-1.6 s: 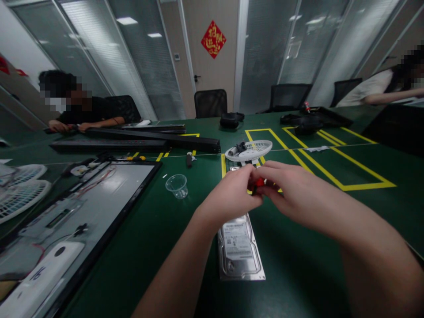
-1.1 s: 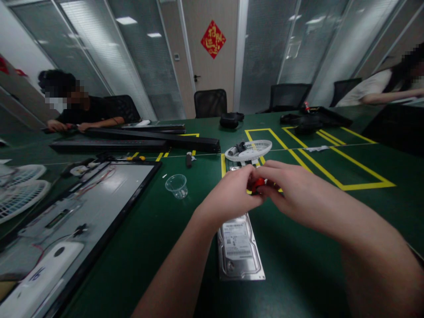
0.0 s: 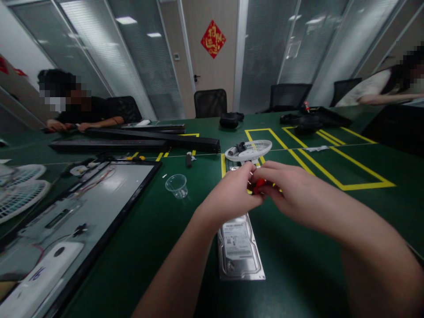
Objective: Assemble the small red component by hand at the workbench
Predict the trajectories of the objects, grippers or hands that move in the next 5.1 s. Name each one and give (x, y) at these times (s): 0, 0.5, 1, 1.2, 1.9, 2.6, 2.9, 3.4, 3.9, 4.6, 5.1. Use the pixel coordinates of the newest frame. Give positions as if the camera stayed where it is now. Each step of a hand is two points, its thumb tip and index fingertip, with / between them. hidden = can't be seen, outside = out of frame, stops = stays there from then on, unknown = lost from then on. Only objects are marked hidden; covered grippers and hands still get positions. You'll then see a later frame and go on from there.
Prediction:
right hand: (266, 186)/(253, 191) (267, 187)/(254, 191) (267, 188)/(252, 191) (260, 185)/(255, 187) (257, 186)/(255, 185) (265, 185)/(251, 186) (258, 185)/(255, 184) (257, 185)/(254, 182) (258, 185)/(256, 183) (266, 186)/(252, 188) (265, 185)/(252, 186)

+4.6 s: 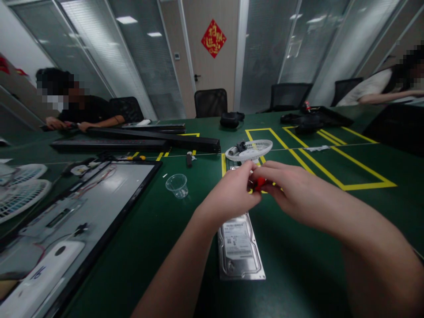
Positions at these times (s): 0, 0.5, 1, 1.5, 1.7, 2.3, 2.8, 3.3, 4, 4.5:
right hand: (266, 185)/(252, 188) (265, 184)/(252, 186) (266, 184)/(251, 187) (267, 183)/(251, 186) (256, 185)/(255, 185) (258, 185)/(253, 184) (260, 185)/(252, 185) (264, 185)/(251, 185) (260, 184)/(254, 182) (259, 184)/(255, 184)

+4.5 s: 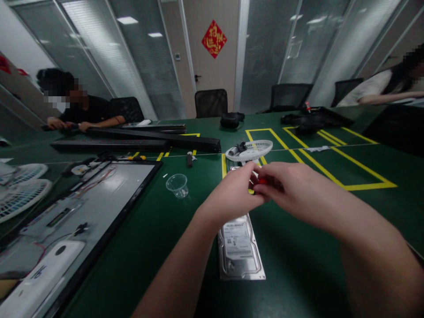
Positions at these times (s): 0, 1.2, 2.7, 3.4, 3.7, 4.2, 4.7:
right hand: (259, 184)/(255, 184) (263, 186)/(252, 185) (261, 184)/(254, 181) (268, 184)/(249, 184) (261, 184)/(252, 181) stops

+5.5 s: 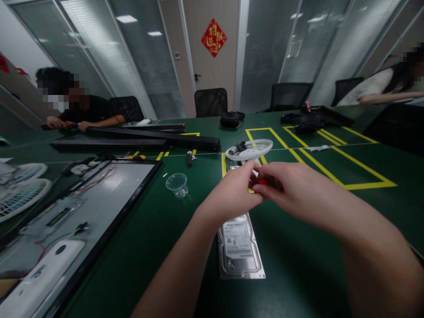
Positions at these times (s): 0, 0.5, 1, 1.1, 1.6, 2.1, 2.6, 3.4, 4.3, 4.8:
right hand: (258, 184)/(254, 183) (257, 184)/(256, 183) (259, 184)/(253, 182) (265, 184)/(251, 184) (266, 184)/(252, 187) (267, 184)/(252, 187) (268, 181)/(252, 184) (256, 185)/(254, 182) stops

